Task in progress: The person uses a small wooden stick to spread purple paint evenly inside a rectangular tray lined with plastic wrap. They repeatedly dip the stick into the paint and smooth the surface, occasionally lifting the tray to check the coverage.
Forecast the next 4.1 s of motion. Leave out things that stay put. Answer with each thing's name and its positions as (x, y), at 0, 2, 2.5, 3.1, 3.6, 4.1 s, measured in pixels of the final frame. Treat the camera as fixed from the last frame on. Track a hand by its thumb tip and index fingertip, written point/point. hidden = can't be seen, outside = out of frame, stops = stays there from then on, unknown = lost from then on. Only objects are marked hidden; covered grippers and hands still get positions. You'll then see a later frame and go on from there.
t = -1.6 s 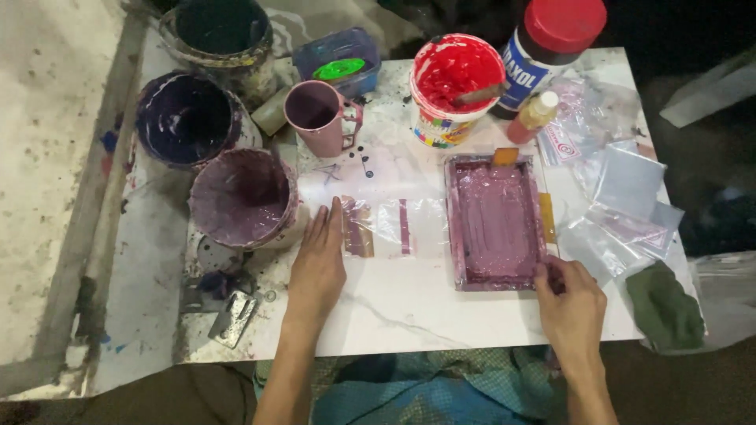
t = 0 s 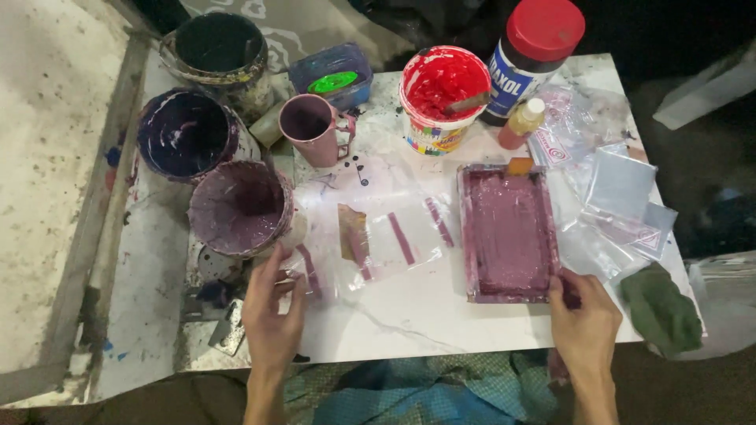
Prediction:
paint-covered rectangular tray (screen frame): (509, 234) (491, 235) (465, 236) (241, 222) (188, 222) (218, 217)
dark green cloth: (661, 309) (661, 309) (661, 309) (661, 309) (655, 293) (640, 301)
right hand: (556, 281)/(559, 273) (539, 280)/(544, 268) (515, 283)/(518, 273) (330, 285)/(337, 238) (642, 302)/(670, 292) (625, 314)/(641, 312)

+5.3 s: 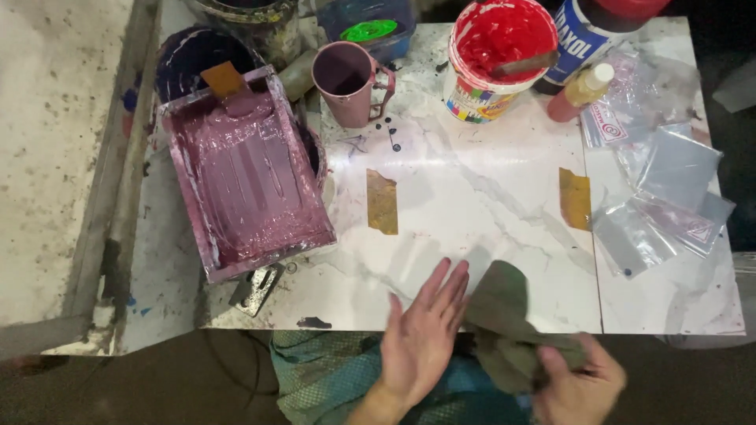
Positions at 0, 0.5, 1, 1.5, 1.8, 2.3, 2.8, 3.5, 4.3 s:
dark green cloth: (510, 325) (461, 306) (497, 257) (478, 242) (409, 222) (425, 246) (729, 274) (707, 295) (707, 295)
left hand: (409, 300)/(448, 269) (413, 323)/(472, 291) (330, 287)/(357, 270) (310, 278)/(330, 268) (314, 277)/(333, 265) (334, 260)/(342, 272) (323, 258)/(340, 282) (321, 261)/(359, 252) (384, 269)/(397, 257)
right hand: (539, 347)/(543, 338) (458, 340)/(447, 310) (466, 281)/(512, 234) (453, 261)/(475, 212) (395, 241)/(404, 187) (426, 266)/(405, 238) (676, 277)/(705, 273) outside outside

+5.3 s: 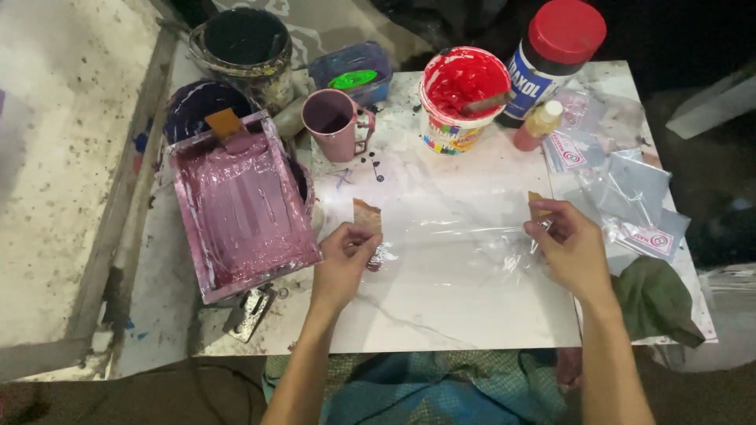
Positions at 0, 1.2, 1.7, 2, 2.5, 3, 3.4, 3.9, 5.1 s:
paint-covered rectangular tray (screen frame): (243, 207) (243, 207) (243, 207) (243, 207) (243, 207) (243, 207) (243, 207) (243, 207) (215, 192)
clear plastic sheet: (455, 242) (454, 218) (462, 227) (477, 196) (470, 220) (468, 220) (464, 219) (448, 225) (430, 231)
left hand: (379, 239)/(371, 235) (416, 236)/(407, 200) (390, 222)/(389, 218) (384, 209)/(395, 200) (374, 269)/(395, 257) (377, 258)/(387, 243) (376, 257)/(386, 239) (375, 258)/(382, 244) (166, 285)/(208, 287)
right hand: (526, 224)/(534, 202) (506, 238)/(513, 206) (539, 224)/(538, 219) (561, 219)/(567, 205) (544, 258)/(532, 246) (513, 255)/(512, 235) (514, 258)/(517, 236) (515, 257)/(520, 236) (625, 287)/(651, 283)

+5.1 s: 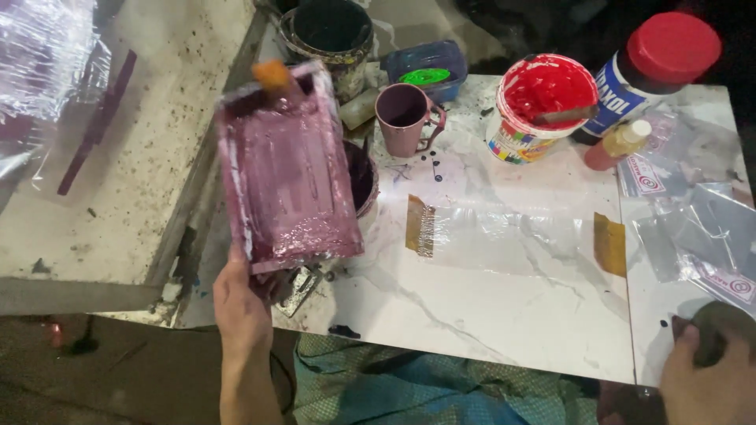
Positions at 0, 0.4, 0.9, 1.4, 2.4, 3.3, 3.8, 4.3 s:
paint-covered rectangular tray (screen frame): (288, 169) (428, 259) (432, 255) (415, 245) (443, 232) (442, 229) (442, 233) (430, 233)
small orange wooden spreader: (273, 77) (273, 77) (273, 77) (273, 77) (273, 77) (273, 77) (273, 77) (419, 188)
clear plastic sheet: (508, 236) (508, 236) (548, 229) (537, 227) (536, 238) stops
left hand: (235, 249)/(269, 258) (340, 310)/(354, 288) (377, 303)/(386, 325) (353, 284)/(360, 318) (419, 283)/(400, 283) (417, 298)/(394, 262) (446, 299)/(403, 245) (437, 295)/(397, 248)
right hand: (691, 330)/(723, 331) (649, 313)/(677, 295) (580, 287)/(592, 254) (587, 283)/(599, 254) (472, 311)/(491, 276) (470, 308)/(486, 276) (475, 191)/(473, 159) (448, 197)/(451, 191)

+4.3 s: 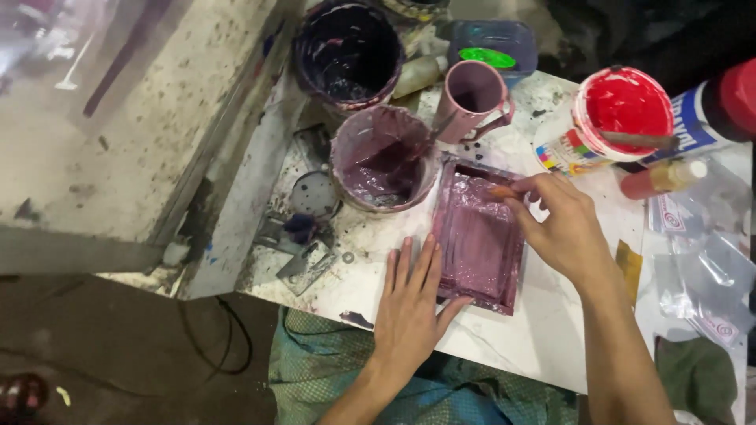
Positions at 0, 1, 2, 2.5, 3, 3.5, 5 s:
small orange wooden spreader: (502, 192) (484, 235) (477, 257) (472, 260) (471, 266) (474, 276) (474, 250)
right hand: (506, 202)/(510, 196) (508, 257)/(484, 233) (507, 277)/(483, 251) (502, 284)/(475, 254) (500, 287)/(475, 257) (503, 295)/(480, 268) (497, 280)/(475, 241)

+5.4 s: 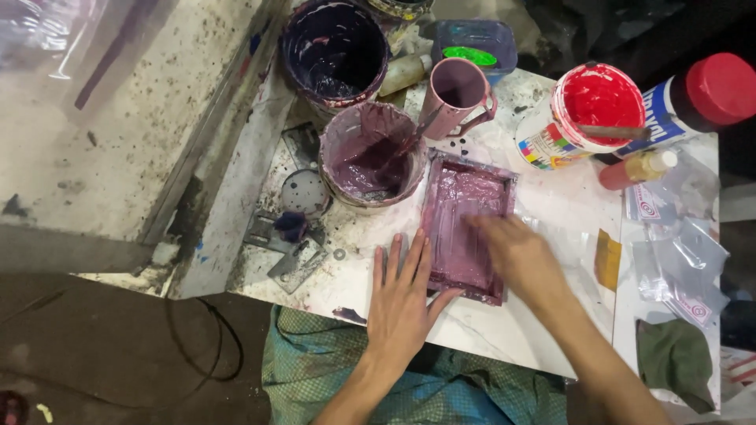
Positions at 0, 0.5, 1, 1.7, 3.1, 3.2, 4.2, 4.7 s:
paint-covered rectangular tray (screen frame): (467, 227) (466, 229) (469, 228) (469, 227) (487, 206) (487, 202) (541, 248) (533, 245)
small orange wooden spreader: (469, 221) (488, 210) (493, 172) (522, 148) stops
left hand: (462, 293)/(429, 241) (463, 294)/(429, 240) (463, 294)/(430, 241) (459, 285)/(424, 231) (443, 278)/(425, 239) (440, 272)/(423, 236) (509, 317)/(514, 282) (498, 310)/(504, 274)
right hand: (488, 242)/(470, 217) (503, 222)/(492, 207) (503, 174)/(492, 165) (495, 282)/(505, 267) (571, 223)/(562, 186) (576, 225)/(567, 188) (588, 285)/(583, 266) (575, 284)/(573, 264)

